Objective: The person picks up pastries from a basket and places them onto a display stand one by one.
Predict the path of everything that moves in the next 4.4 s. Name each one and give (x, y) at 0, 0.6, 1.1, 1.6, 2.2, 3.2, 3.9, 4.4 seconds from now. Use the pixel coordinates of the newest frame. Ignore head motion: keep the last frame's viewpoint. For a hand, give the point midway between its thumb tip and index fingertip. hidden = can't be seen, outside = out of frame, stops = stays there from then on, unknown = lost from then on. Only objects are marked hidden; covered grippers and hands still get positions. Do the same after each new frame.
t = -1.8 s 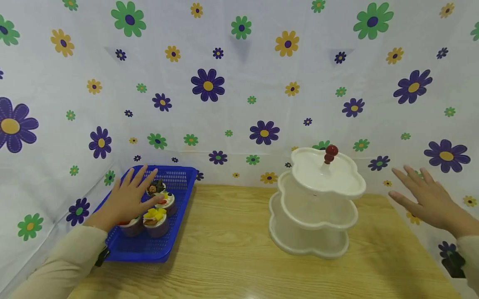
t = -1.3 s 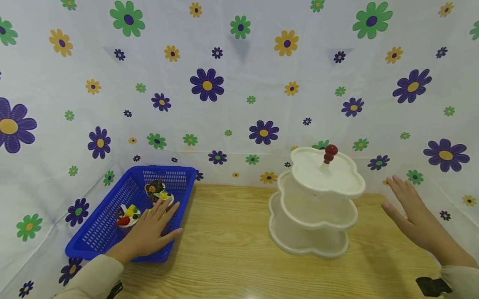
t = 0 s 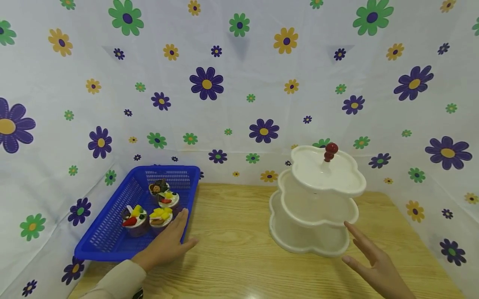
blue plastic basket: (144, 213) (177, 213) (203, 213) (221, 214) (225, 214) stops
cupcake with yellow mango topping: (161, 219) (192, 221) (218, 222) (235, 223) stops
cupcake with strawberry and chocolate wafer: (135, 221) (168, 221) (192, 220) (209, 221) stops
cupcake with mixed fruit and green drizzle: (169, 202) (198, 202) (222, 203) (238, 204) stops
cupcake with chocolate topping: (159, 189) (187, 190) (210, 191) (226, 191) stops
right hand: (343, 236) (340, 236) (339, 237) (338, 238) (339, 239) (314, 235) (271, 219) (244, 211)

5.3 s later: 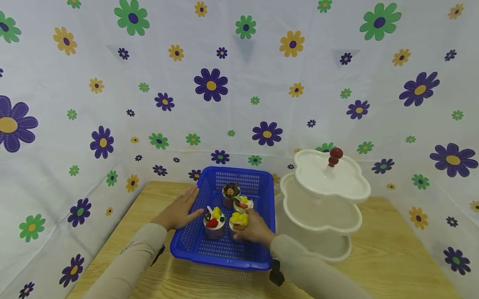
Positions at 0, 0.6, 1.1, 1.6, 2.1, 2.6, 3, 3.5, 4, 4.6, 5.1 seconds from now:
cupcake with yellow mango topping: (239, 223) (238, 225) (236, 226) (235, 224) (251, 204) (304, 174) (348, 164) (358, 175) stops
right hand: (241, 221) (240, 222) (237, 223) (237, 218) (252, 200) (304, 169) (349, 158) (360, 169) (357, 171) (358, 170) (368, 163)

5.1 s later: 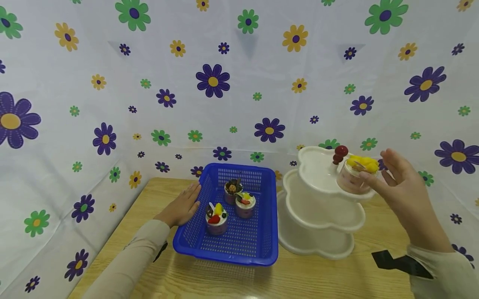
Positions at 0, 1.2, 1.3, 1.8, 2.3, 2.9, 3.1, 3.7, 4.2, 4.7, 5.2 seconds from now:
cupcake with strawberry and chocolate wafer: (216, 219) (216, 219) (216, 219) (216, 219) (217, 218) (217, 216) (220, 210) (230, 193) (248, 187) (273, 190) (293, 201)
right hand: (372, 160) (225, 194) (225, 195) (222, 209) (220, 215) (220, 212) (223, 206) (233, 191) (250, 183) (274, 187) (295, 196)

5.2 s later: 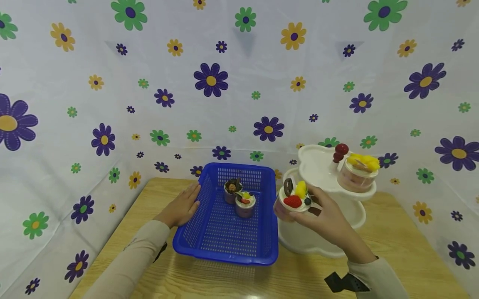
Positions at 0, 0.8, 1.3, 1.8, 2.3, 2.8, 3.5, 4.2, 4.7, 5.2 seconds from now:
cupcake with strawberry and chocolate wafer: (293, 200) (307, 213) (310, 209) (313, 205) stops
right hand: (294, 195) (307, 209) (310, 206) (315, 201) (314, 200) (314, 201) (315, 203) (322, 211) (283, 211) (248, 180)

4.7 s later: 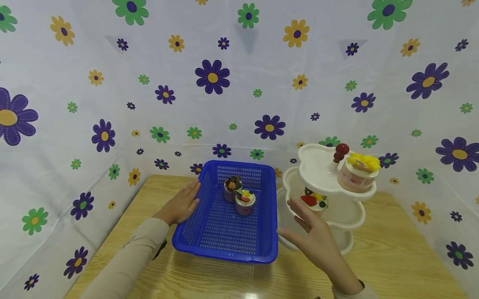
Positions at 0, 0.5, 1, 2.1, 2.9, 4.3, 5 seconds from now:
cupcake with mixed fruit and green drizzle: (245, 202) (245, 202) (244, 201) (242, 200) (241, 183) (303, 193) (345, 222)
right hand: (283, 209) (249, 178) (246, 191) (244, 198) (243, 179) (302, 187) (342, 213)

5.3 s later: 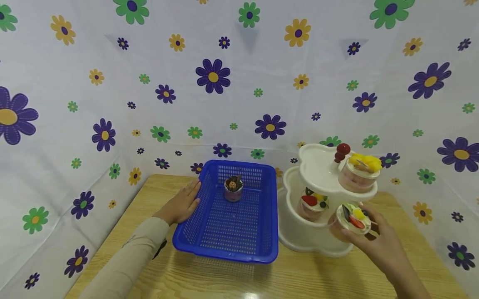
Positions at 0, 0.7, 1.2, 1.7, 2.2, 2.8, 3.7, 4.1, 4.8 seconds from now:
cupcake with mixed fruit and green drizzle: (350, 222) (349, 215) (350, 210) stops
right hand: (349, 214) (347, 207) (347, 201) (348, 201) (349, 201) (362, 209) (251, 179) (243, 170) (238, 181)

